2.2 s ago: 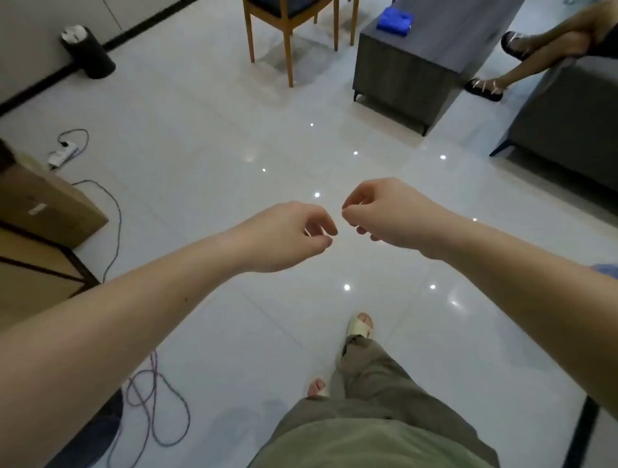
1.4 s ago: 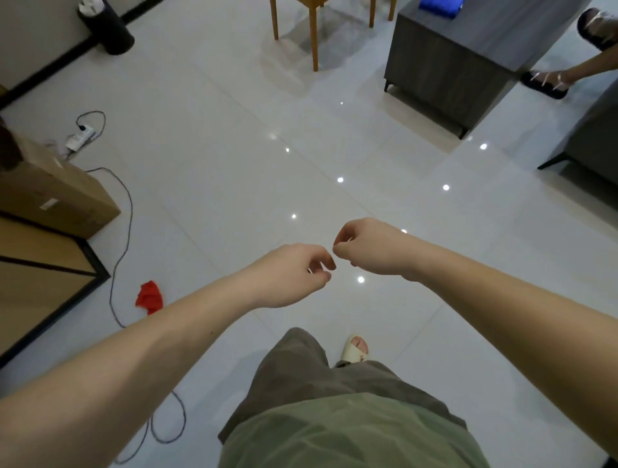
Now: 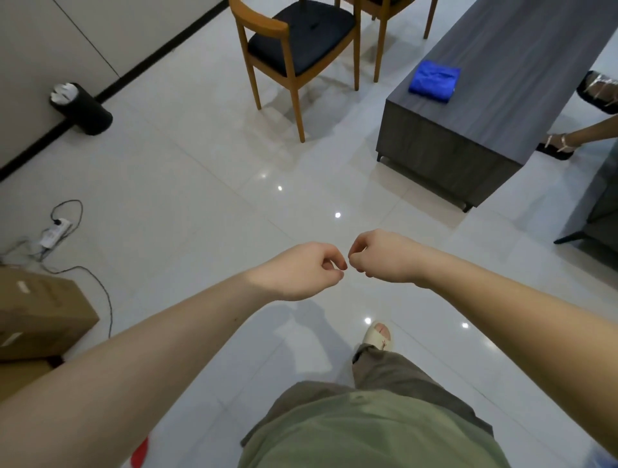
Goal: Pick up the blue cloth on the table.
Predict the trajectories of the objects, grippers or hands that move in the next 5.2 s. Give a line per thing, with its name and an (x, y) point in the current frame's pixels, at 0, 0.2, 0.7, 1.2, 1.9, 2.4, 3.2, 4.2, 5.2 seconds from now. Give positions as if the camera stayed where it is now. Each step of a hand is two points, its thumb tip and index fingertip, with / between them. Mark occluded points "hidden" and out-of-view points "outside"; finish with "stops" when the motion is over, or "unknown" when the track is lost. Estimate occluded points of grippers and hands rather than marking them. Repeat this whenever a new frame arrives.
left hand: (340, 268)/(346, 268) (366, 225)/(369, 225) (382, 150)/(384, 154) (368, 63)/(371, 70) (362, 18)/(363, 26) outside outside (423, 26)/(422, 30) (423, 72)/(420, 76)
right hand: (352, 256)/(350, 258) (376, 217)/(374, 221) (387, 145)/(386, 152) (367, 58)/(373, 74) (371, 16)/(370, 28) outside/(374, 3) outside (435, 23)/(434, 31) (427, 73)/(431, 71)

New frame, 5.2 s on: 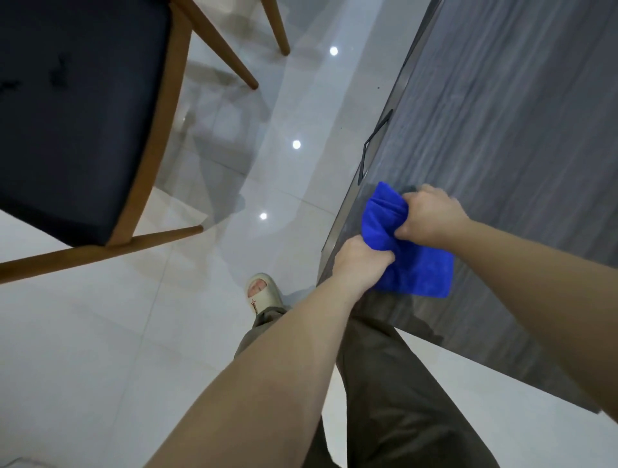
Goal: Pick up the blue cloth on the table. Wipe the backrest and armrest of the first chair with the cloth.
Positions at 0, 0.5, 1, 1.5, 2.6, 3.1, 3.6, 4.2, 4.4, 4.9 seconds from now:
blue cloth: (408, 249) (293, 229) (182, 186) (113, 193) (156, 141) (149, 138) (143, 137) (131, 121) stops
left hand: (390, 255)/(383, 253) (262, 263)/(254, 242) (98, 231)/(81, 235) outside (31, 109)/(28, 121) (29, 133)/(24, 131) (9, 143)/outside outside outside outside
right hand: (398, 232)/(407, 218) (285, 242)/(292, 207) (110, 221)/(105, 125) outside (35, 74)/(43, 76) (35, 95)/(32, 95) (21, 126)/outside outside outside outside

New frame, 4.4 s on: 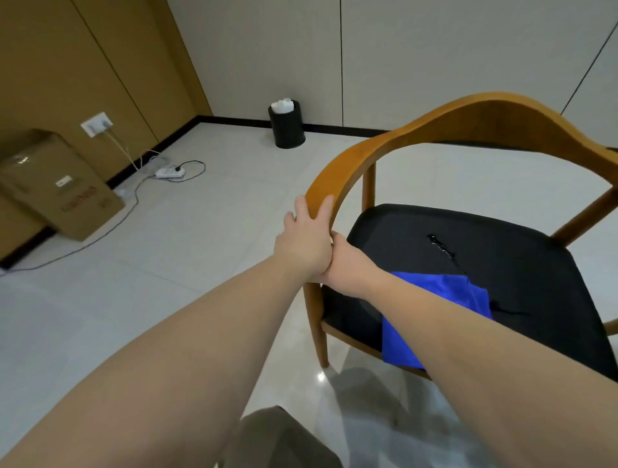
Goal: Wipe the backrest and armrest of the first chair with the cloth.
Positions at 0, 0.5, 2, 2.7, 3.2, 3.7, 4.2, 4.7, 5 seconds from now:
blue cloth: (435, 309) (435, 309) (435, 309) (435, 403) (403, 379) (354, 335) (305, 309) (298, 319) (304, 295)
left hand: (335, 240)/(327, 198) (327, 219)/(306, 199) (310, 353)/(297, 289) (398, 386)/(391, 371) (377, 382)/(374, 358) (330, 380)/(331, 357) (246, 306)/(264, 293) (264, 301)/(261, 284) (290, 304)/(296, 289)
right hand: (298, 269)/(317, 236) (293, 279)/(306, 259) (285, 422)/(304, 361) (440, 395)/(451, 352) (411, 395)/(418, 381) (366, 392)/(373, 363) (303, 326)/(313, 315) (276, 344)/(275, 302) (295, 312)/(292, 273)

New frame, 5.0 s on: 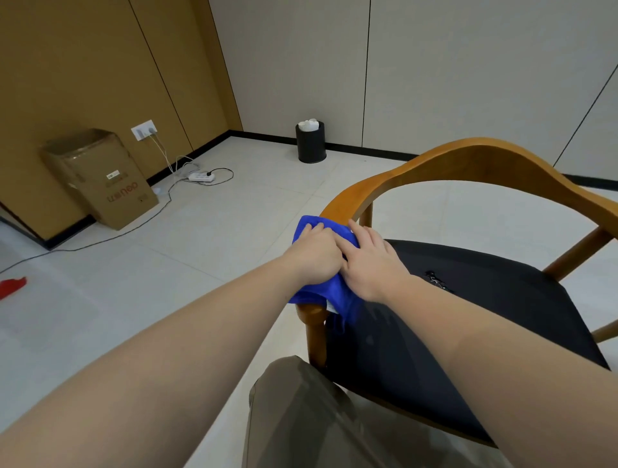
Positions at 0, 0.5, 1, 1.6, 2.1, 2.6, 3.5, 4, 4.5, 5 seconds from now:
blue cloth: (326, 272) (339, 240) (351, 217) (370, 199) (391, 182) (408, 178) (450, 161) (492, 156) (550, 183) (585, 204)
left hand: (331, 244)/(333, 239) (354, 245)/(337, 207) (360, 228)/(344, 186) (376, 206)/(368, 168) (393, 185)/(391, 154) (411, 175)/(411, 157) (443, 161)/(442, 139) (485, 154)/(494, 125) (566, 186)/(577, 162) (589, 210)/(610, 181)
right hand: (334, 252)/(331, 227) (347, 227)/(341, 208) (358, 221)/(344, 194) (376, 199)/(366, 174) (400, 187)/(394, 163) (411, 166)/(406, 154) (460, 158)/(455, 128) (502, 160)/(510, 128) (562, 195)/(580, 167) (592, 214)/(613, 183)

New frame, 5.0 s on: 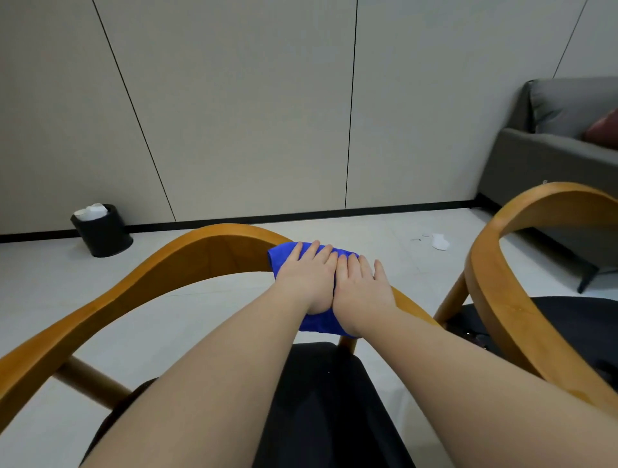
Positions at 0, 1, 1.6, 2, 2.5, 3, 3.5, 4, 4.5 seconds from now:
blue cloth: (321, 288) (406, 359) outside outside outside (458, 463) (434, 403) (388, 338) (350, 309)
left hand: (334, 284)/(341, 247) (425, 370)/(440, 317) outside/(502, 399) outside/(529, 458) outside/(489, 451) (444, 444)/(459, 366) (416, 386)/(426, 322) (374, 329)/(380, 282) (356, 328)/(365, 261)
right hand: (336, 291)/(342, 251) (423, 402)/(437, 329) outside/(502, 429) outside outside outside/(459, 384) (450, 381)/(446, 324) (382, 351)/(401, 294) (358, 312)/(362, 263)

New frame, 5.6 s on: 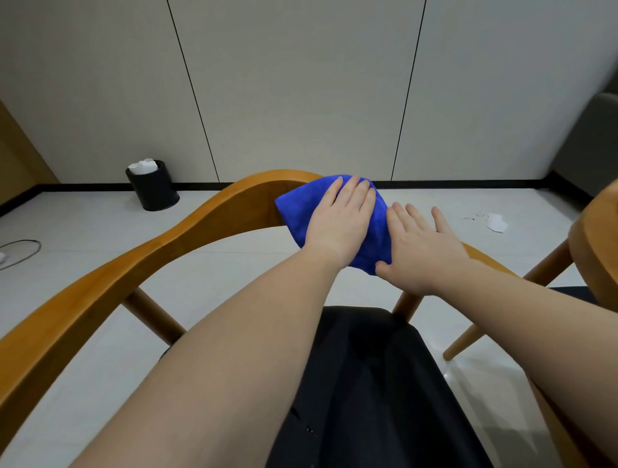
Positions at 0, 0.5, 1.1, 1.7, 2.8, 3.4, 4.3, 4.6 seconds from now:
blue cloth: (338, 222) (297, 209) (233, 221) (163, 250) (44, 387) outside outside outside
left hand: (361, 217)/(370, 179) (306, 211)/(307, 159) (247, 225)/(231, 170) (188, 250)/(179, 203) (63, 390)/(64, 298) outside outside outside
right hand: (372, 255)/(389, 202) (347, 251)/(363, 197) (265, 227)/(273, 168) (190, 272)/(186, 216) (71, 412)/(74, 327) outside outside unknown

